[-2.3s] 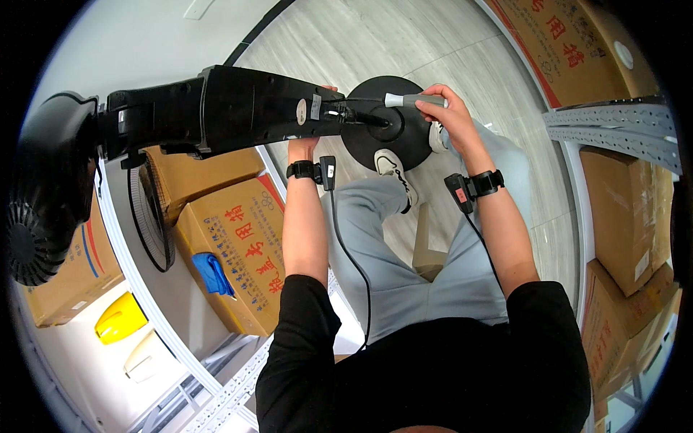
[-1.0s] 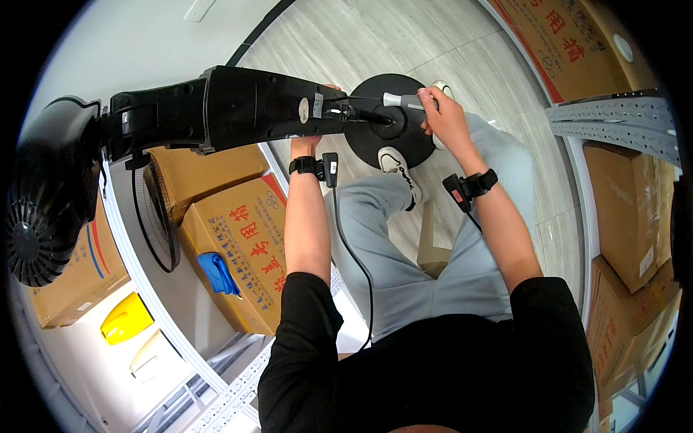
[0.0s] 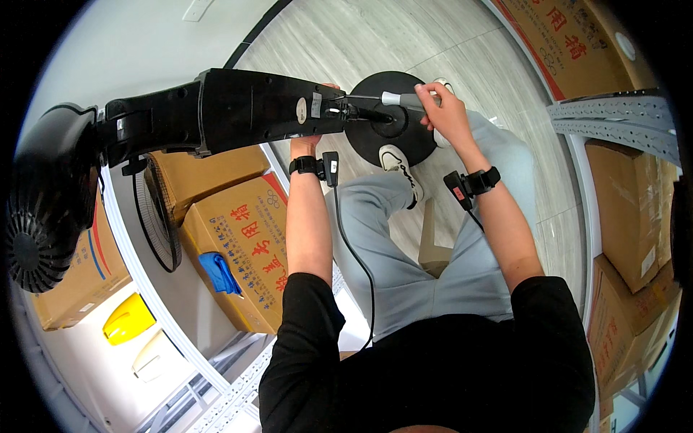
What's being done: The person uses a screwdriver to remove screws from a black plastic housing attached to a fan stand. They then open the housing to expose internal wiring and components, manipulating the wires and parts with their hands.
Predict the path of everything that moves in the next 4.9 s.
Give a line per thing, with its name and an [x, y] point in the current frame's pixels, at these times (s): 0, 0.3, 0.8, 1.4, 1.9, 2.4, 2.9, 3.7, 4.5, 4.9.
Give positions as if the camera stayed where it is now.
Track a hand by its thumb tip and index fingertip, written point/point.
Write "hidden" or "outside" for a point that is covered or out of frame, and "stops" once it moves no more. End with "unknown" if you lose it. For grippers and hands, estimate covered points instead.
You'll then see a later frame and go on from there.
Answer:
gray-handled screwdriver: [395, 99] [403, 95] [405, 90] [417, 92] [404, 94] [403, 94] [402, 93] [402, 90] [404, 91] [413, 92]
left hand: [304, 94]/[328, 89] [311, 87]/[337, 81] [312, 86]/[336, 78] [308, 87]/[334, 79] [313, 84]/[340, 76] stops
right hand: [415, 95]/[420, 90] [421, 95]/[424, 91] [425, 88]/[430, 81] [441, 89]/[443, 86] [425, 92]/[427, 89] [423, 94]/[427, 90] [423, 90]/[425, 85] [423, 89]/[428, 80] [423, 88]/[426, 86] [432, 93]/[440, 81]

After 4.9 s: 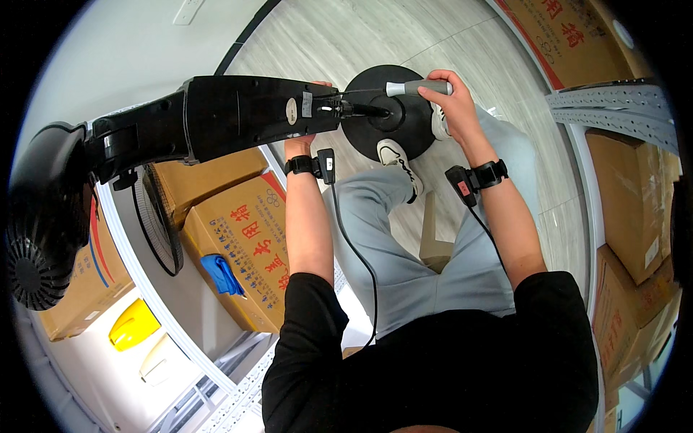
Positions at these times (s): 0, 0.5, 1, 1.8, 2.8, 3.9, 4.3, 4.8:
gray-handled screwdriver: [400, 89] [395, 88] [392, 89] [390, 89] [391, 88] [390, 96] [402, 94] [419, 92]
right hand: [420, 88]/[428, 75] [417, 88]/[424, 77] [415, 84]/[419, 83] [413, 89]/[418, 82] [413, 86]/[414, 75] [413, 81]/[409, 88] [421, 89]/[422, 87] [444, 87]/[442, 87]

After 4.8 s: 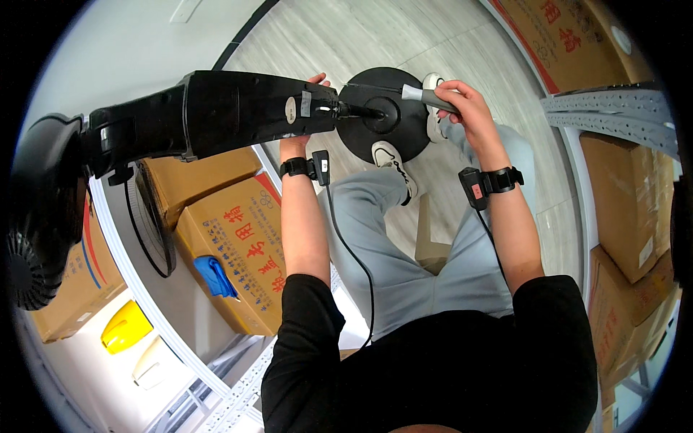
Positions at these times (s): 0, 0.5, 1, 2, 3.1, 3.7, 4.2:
gray-handled screwdriver: [415, 94] [446, 98] [383, 146] [367, 178] [476, 166] [467, 151] [450, 163]
black pedestal fan stand: [233, 110] [255, 81] [257, 88] stops
black switch housing panel with wires: hidden hidden [246, 105] hidden [239, 120] [210, 139] [230, 208]
left hand: [293, 86]/[319, 75] [269, 99]/[281, 83] [218, 148]/[212, 131] [247, 316]/[244, 316] [224, 138]/[226, 81] [206, 149]/[205, 116] [189, 216]/[201, 182]
right hand: [440, 90]/[437, 90] [474, 92]/[465, 94] [416, 131]/[407, 134] [389, 172]/[384, 169] [505, 174]/[491, 171] [493, 156]/[478, 152] [481, 170]/[459, 172]

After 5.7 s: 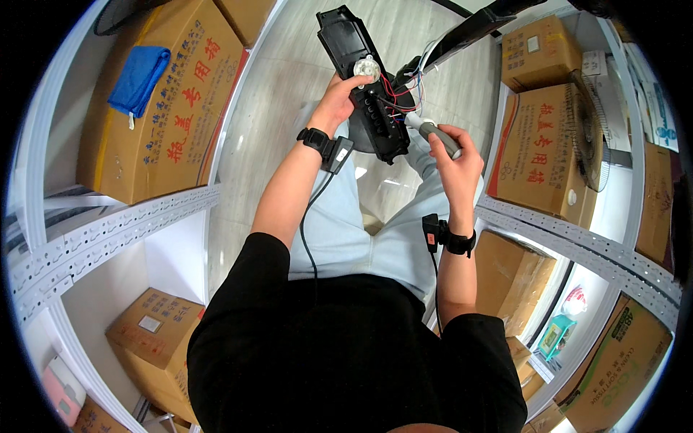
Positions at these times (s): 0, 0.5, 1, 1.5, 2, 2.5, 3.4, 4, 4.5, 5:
gray-handled screwdriver: [421, 126] [424, 125] [424, 119] [422, 111] [419, 98] [423, 101] [428, 101] [425, 98] [428, 100] [446, 96]
black switch housing panel with wires: [365, 87] [372, 88] [372, 90] [372, 93] [376, 96] [376, 98] [378, 100] [379, 102] stops
left hand: [371, 77]/[372, 64] [379, 81]/[379, 67] [379, 80]/[381, 68] [380, 83]/[380, 71] [381, 82]/[383, 74] [382, 83]/[384, 77] [381, 81]/[387, 78] [383, 82]/[370, 61] [383, 79]/[362, 49] [381, 77]/[388, 78]
right hand: [433, 137]/[441, 130] [434, 136]/[442, 129] [433, 127]/[446, 119] [429, 113]/[440, 102] [424, 101]/[435, 86] [430, 103]/[444, 89] [439, 104]/[446, 87] [427, 103]/[445, 86] [438, 103]/[447, 88] [462, 105]/[475, 92]

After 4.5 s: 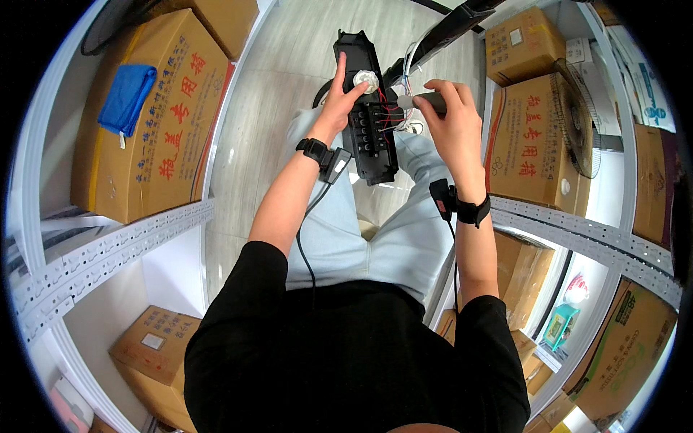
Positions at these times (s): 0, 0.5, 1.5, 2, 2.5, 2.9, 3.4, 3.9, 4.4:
gray-handled screwdriver: [414, 102] [432, 96] [383, 85] [390, 59] [420, 119] [407, 123] [451, 125] [434, 144] [422, 142]
black switch housing panel with wires: [366, 107] [370, 110] [371, 111] [374, 112] [368, 108] [362, 99] [360, 92] stops
left hand: [368, 84]/[346, 56] [367, 82]/[373, 83] [369, 83]/[376, 85] [369, 83]/[380, 90] [368, 97]/[367, 75] [362, 90]/[353, 65] [367, 95]/[360, 73] stops
right hand: [424, 104]/[432, 88] [448, 104]/[460, 91] [382, 93]/[386, 79] [382, 67]/[390, 60] [399, 121]/[411, 123] [383, 131]/[395, 126] [429, 114]/[434, 117] [433, 141]/[442, 135] [420, 143]/[433, 130]

